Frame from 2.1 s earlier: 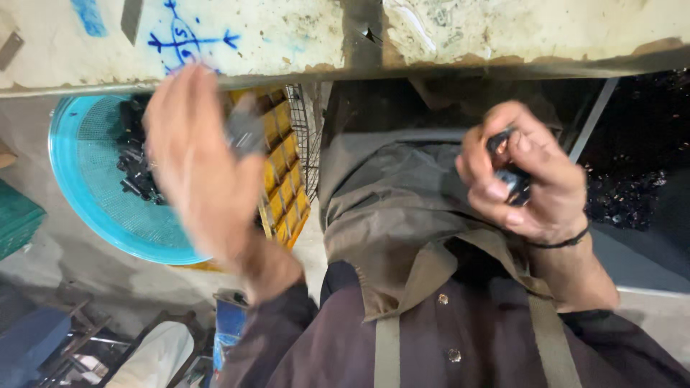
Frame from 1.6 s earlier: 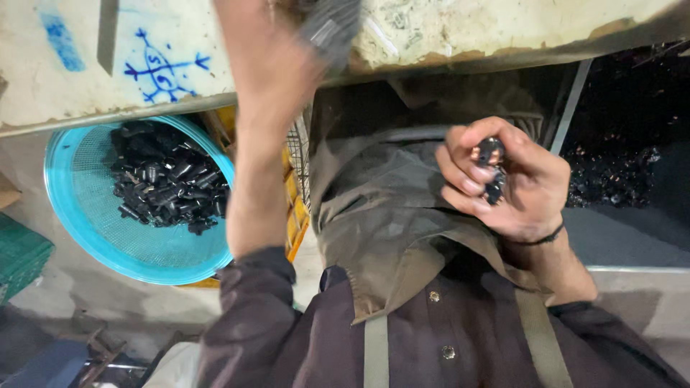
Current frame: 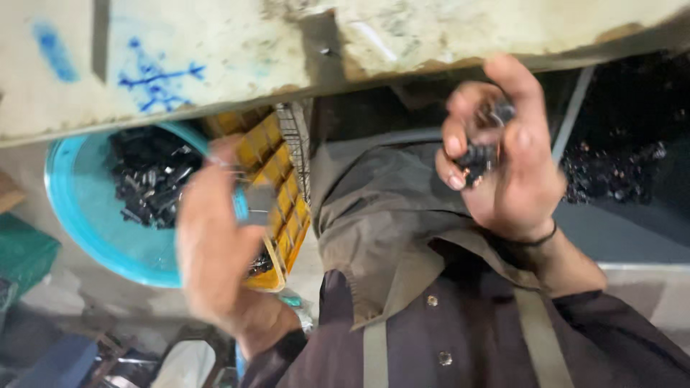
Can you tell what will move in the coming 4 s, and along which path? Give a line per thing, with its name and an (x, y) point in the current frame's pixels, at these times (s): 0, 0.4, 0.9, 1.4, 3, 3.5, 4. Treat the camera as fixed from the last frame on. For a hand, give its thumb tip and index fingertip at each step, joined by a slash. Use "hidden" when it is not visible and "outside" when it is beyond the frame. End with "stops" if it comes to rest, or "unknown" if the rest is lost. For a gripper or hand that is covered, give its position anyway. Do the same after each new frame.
handful of small black switch inserts: (483, 145) (470, 175) (518, 160) (451, 191) (531, 124) (446, 183) hidden
black ignition lock barrel: hidden hidden (380, 134) (436, 199) hidden hidden hidden
black ignition lock barrel: hidden hidden hidden hidden (278, 8) (436, 191) (413, 206)
right hand: (526, 134)/(499, 80) (504, 163)/(450, 143) (551, 170)/(545, 151) (461, 195)/(471, 185) (559, 114)/(536, 101) (454, 179)/(458, 175) (425, 191)/(428, 191)

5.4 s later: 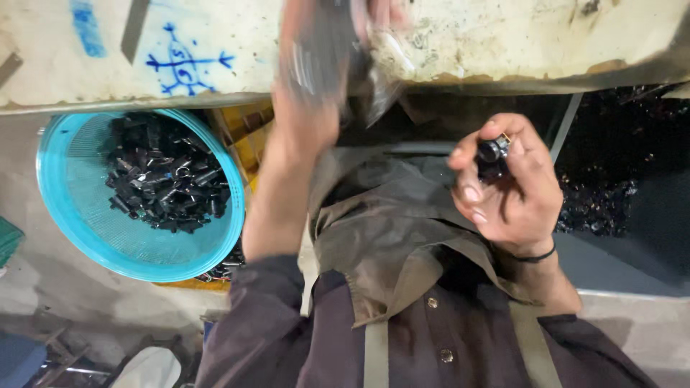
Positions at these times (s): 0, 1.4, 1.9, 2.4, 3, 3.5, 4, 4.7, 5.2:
handful of small black switch inserts: (493, 156) hidden (474, 145) (521, 156) (451, 193) hidden hidden (513, 137) (510, 139)
black ignition lock barrel: hidden hidden hidden outside (441, 198) hidden hidden hidden hidden
left hand: (404, 7)/outside (415, 251)/(476, 129) (213, 96)/(164, 42) outside (445, 227)/(472, 116) (440, 259)/(465, 143) (424, 249)/(475, 152) outside (361, 32)/outside
right hand: (520, 146)/(491, 138) (450, 205)/(458, 196) (500, 140)/(454, 123) (551, 165)/(526, 153) (460, 202)/(462, 186) (428, 213)/(434, 218) (451, 235)/(441, 219) (541, 132)/(508, 128) (536, 154)/(533, 123)

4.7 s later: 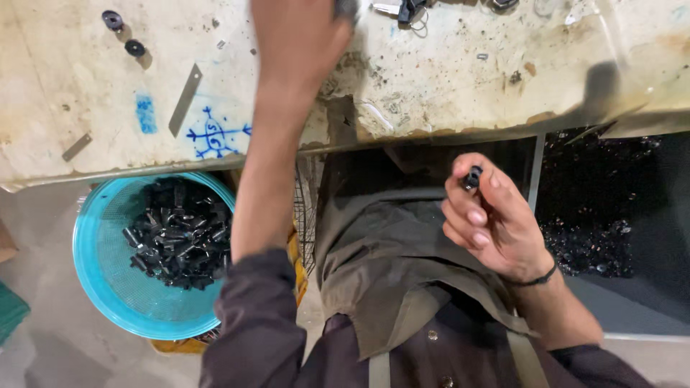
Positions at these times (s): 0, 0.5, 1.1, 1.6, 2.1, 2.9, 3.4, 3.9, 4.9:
handful of small black switch inserts: hidden hidden hidden hidden hidden (594, 188) outside (552, 166) (469, 200)
black ignition lock barrel: hidden (306, 124) (419, 199) (240, 125) (178, 214) (303, 150) (316, 150) (345, 157) (423, 213)
left hand: (339, 15)/outside (347, 110)/(337, 90) (425, 198)/(420, 161) (188, 86)/(224, 75) (150, 214)/(177, 208) (301, 157)/(316, 141) (320, 139)/(336, 120) (365, 184)/(362, 148) (445, 228)/(433, 203)
right hand: (493, 173)/(466, 171) (498, 192)/(488, 167) (448, 209)/(451, 177) (619, 163)/(635, 157) (553, 61)/(569, 45) (631, 167)/(617, 155) outside (582, 154)/(564, 132) (453, 198)/(453, 187)

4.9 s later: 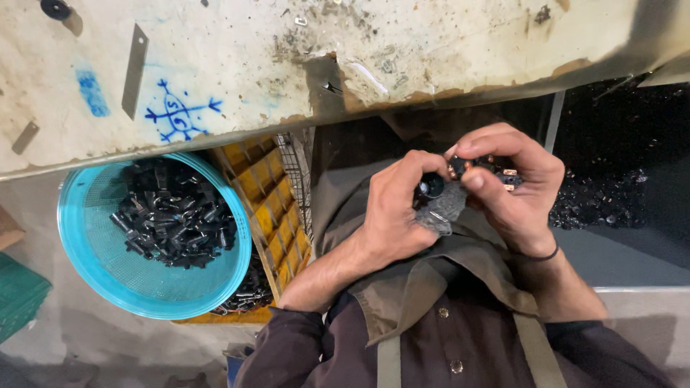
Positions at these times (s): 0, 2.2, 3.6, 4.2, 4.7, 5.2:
handful of small black switch inserts: (485, 170) (480, 174) hidden (468, 170) (470, 171) hidden
black ignition lock barrel: hidden hidden hidden hidden (260, 122) (418, 206)
right hand: (467, 169)/(466, 155) (504, 167)/(501, 157) (428, 225)/(412, 205) (492, 141)/(446, 147) (500, 145)/(470, 153) (426, 204)/(430, 187)

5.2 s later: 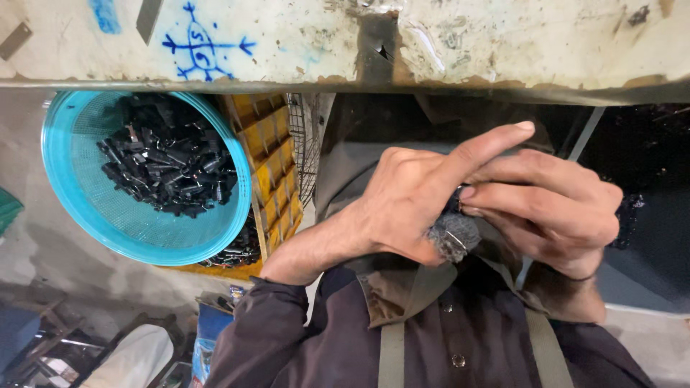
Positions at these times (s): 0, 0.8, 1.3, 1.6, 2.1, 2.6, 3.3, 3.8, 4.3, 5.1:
handful of small black switch inserts: hidden hidden hidden hidden (533, 166) (537, 136) (529, 134) (524, 133) (558, 185) (544, 153)
black ignition lock barrel: (455, 202) (458, 224) hidden hidden hidden hidden hidden hidden hidden hidden
black ignition lock barrel: hidden hidden hidden hidden hidden (439, 131) (477, 166) hidden hidden hidden
black ignition lock barrel: hidden hidden hidden hidden hidden hidden hidden hidden outside (468, 196)
left hand: (450, 239)/(496, 120) (448, 255)/(509, 142) (421, 249)/(470, 142) (259, 201)/(218, 150) outside (466, 139)/(458, 95) (474, 201)/(538, 68) (260, 185)/(222, 132) outside (463, 219)/(522, 113)
right hand: (462, 200)/(474, 184) (463, 224)/(474, 208) (454, 232)/(434, 209) (467, 150)/(452, 141) (573, 141)/(527, 106) (555, 136)/(554, 112) (489, 158)/(502, 144) (509, 139)/(509, 90) (594, 163)/(546, 145) (484, 200)/(491, 185)

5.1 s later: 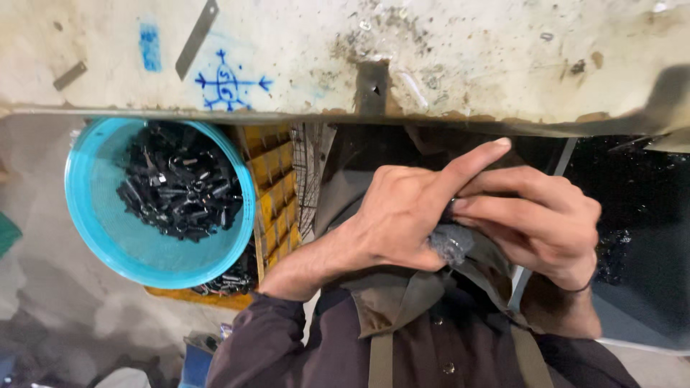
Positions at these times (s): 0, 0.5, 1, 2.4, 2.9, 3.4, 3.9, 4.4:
handful of small black switch inserts: (513, 177) (505, 160) (545, 196) hidden (492, 187) (534, 158) (530, 168) (500, 183)
black ignition lock barrel: hidden hidden outside (391, 212) hidden hidden hidden hidden
black ignition lock barrel: hidden hidden hidden hidden hidden (411, 50) (353, 81) (415, 188)
left hand: (448, 235)/(488, 140) (259, 170)/(212, 117) outside (380, 238)/(402, 145) unknown
right hand: (464, 215)/(467, 200) (523, 158)/(504, 119) (566, 201)/(550, 176) (430, 217)/(424, 191) (521, 191)/(482, 161) (548, 175)/(543, 144) (558, 174)/(548, 169) (529, 186)/(528, 170)

